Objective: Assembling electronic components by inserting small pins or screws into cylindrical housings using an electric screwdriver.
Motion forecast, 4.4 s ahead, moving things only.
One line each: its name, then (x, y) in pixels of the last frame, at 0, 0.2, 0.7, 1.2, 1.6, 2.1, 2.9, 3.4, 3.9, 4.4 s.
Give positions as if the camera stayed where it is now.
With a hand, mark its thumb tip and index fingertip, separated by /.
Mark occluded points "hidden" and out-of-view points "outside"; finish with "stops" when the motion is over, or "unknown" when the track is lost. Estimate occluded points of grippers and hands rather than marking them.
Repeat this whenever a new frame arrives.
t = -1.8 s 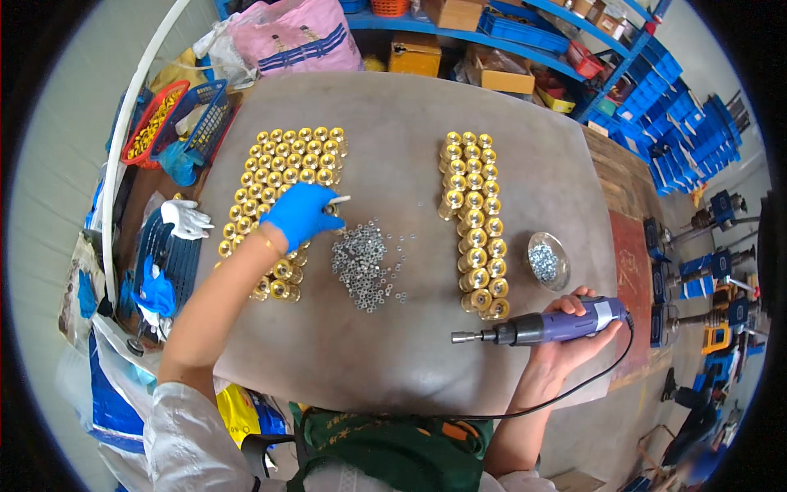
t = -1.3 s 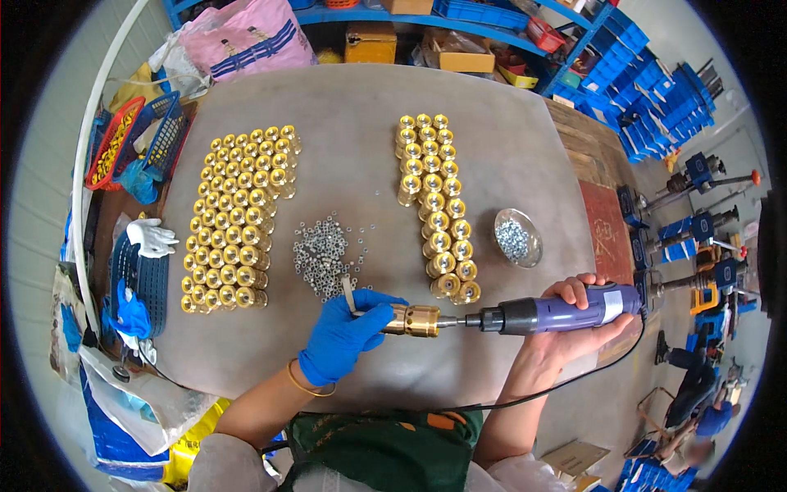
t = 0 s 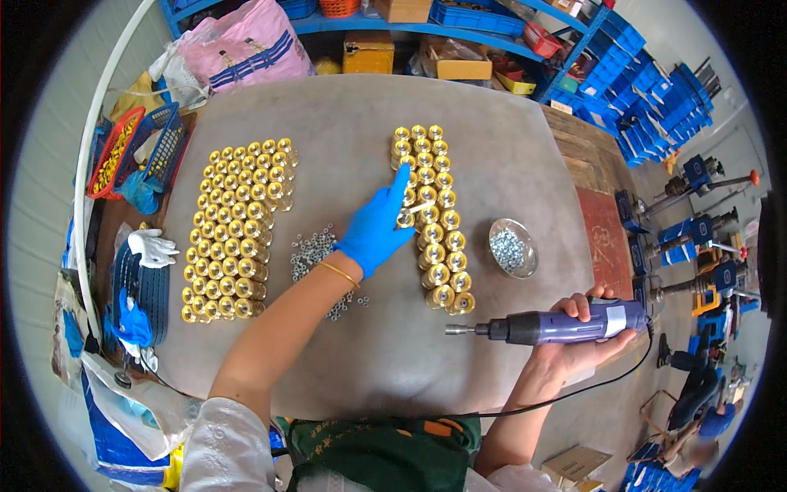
purple electric screwdriver: (553, 327) (549, 324) (527, 324) (522, 312) (521, 313) (525, 319) (522, 319) (521, 318) stops
small metal key tool: (419, 207) (419, 204) (344, 233) (391, 304) (406, 307) (372, 224) (388, 230) (372, 212) (337, 202) (290, 174)
left hand: (412, 228)/(403, 169) (413, 215)/(420, 184) (351, 240)/(343, 236) (401, 314)/(417, 319) (409, 320)/(429, 307) (371, 236)/(367, 233) (375, 238)/(368, 233) (370, 223)/(361, 232) (337, 212)/(328, 209) (289, 195)/(278, 182)
right hand: (636, 330)/(612, 293) (632, 326)/(607, 290) (618, 315)/(583, 282) (613, 308)/(580, 277) (600, 308)/(569, 282) (604, 312)/(574, 288) (602, 311)/(570, 285) (598, 304)/(567, 283) (601, 303)/(569, 281) (595, 299)/(563, 279)

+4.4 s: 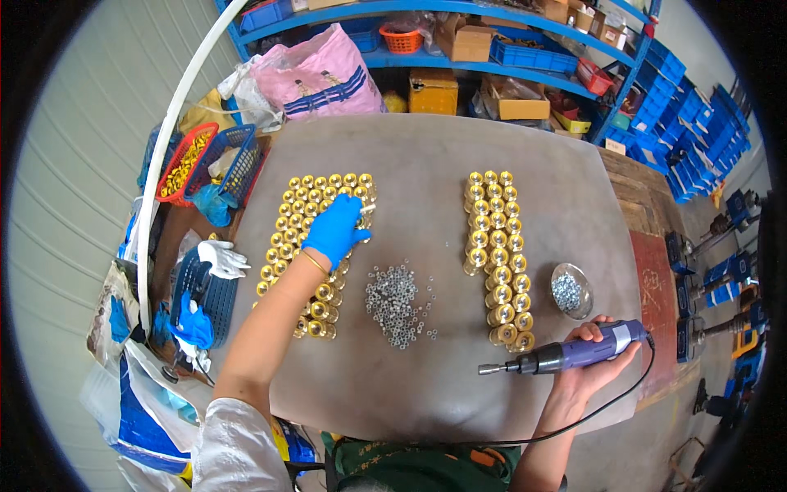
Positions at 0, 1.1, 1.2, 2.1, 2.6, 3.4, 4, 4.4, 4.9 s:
purple electric screwdriver: (569, 354) (590, 366) (590, 366) (607, 357) (599, 367) (577, 347) (569, 347) (576, 352) (570, 349)
small metal key tool: (368, 209) (414, 347) (417, 348) (469, 285) (492, 269) (447, 319) (468, 341) (434, 264) (440, 271)
brass cylindrical housing: (363, 224) (469, 369) (470, 368) (490, 314) (482, 279) stops
left hand: (366, 228)/(356, 216) (447, 357)/(456, 358) (449, 357)/(458, 359) (480, 315)/(465, 245) (485, 281)/(491, 255) (456, 328)/(467, 328) (471, 360)/(487, 350) (431, 273)/(426, 274) (434, 277)/(423, 275)
right hand: (640, 340)/(613, 321) (668, 366)/(643, 334) (668, 366)/(643, 333) (680, 371)/(664, 334) (675, 373)/(658, 336) (656, 345)/(630, 313) (639, 339)/(614, 317) (645, 347)/(621, 324) (641, 339)/(615, 318)

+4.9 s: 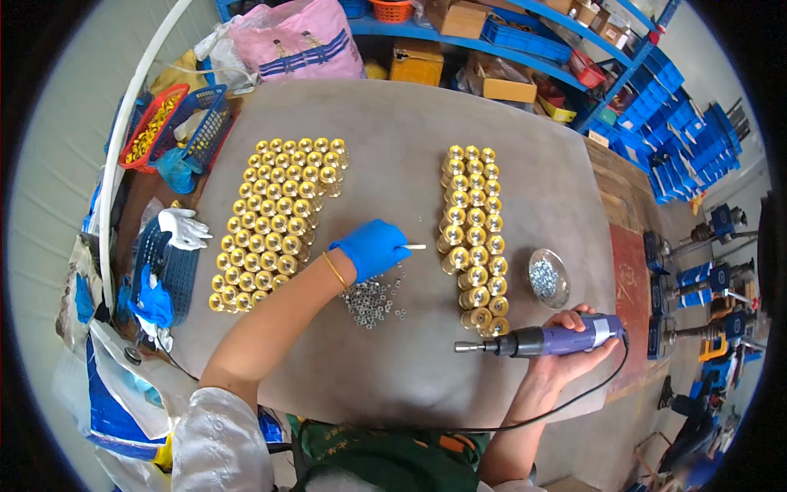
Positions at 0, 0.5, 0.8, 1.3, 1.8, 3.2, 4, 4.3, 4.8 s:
purple electric screwdriver: (547, 339) (547, 336) (546, 338) (555, 344) (562, 353) (569, 359) (561, 340) (557, 344) (548, 343)
small metal key tool: (413, 247) (338, 160) (348, 173) (365, 272) (382, 326) (474, 272) (442, 306) (437, 325) (456, 328)
brass cylindrical housing: (330, 178) (330, 178) (337, 187) (415, 306) (441, 350) (465, 281) (456, 281) stops
left hand: (407, 253)/(395, 250) (341, 169)/(332, 167) (345, 193)/(339, 168) (397, 290)/(399, 291) (413, 338)/(422, 340) (467, 283)/(474, 260) (450, 316)/(467, 321) (446, 338)/(465, 333) (452, 345)/(475, 337)
right hand: (620, 337)/(595, 313) (620, 330)/(594, 307) (621, 331)/(594, 307) (633, 346)/(609, 313) (645, 362)/(620, 325) (643, 368)/(627, 331) (639, 348)/(617, 313) (632, 349)/(608, 320) (618, 342)/(593, 318)

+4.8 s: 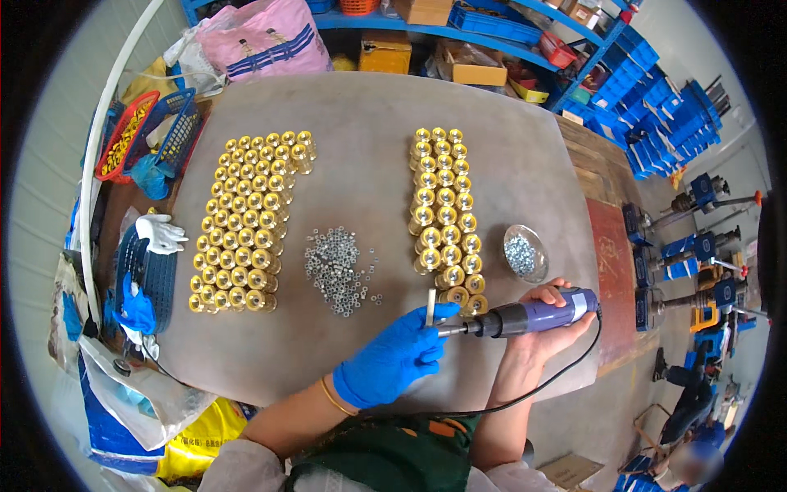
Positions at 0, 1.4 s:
small metal key tool: (430, 307) (306, 137)
left hand: (427, 324)/(450, 316) (308, 147)/(299, 146)

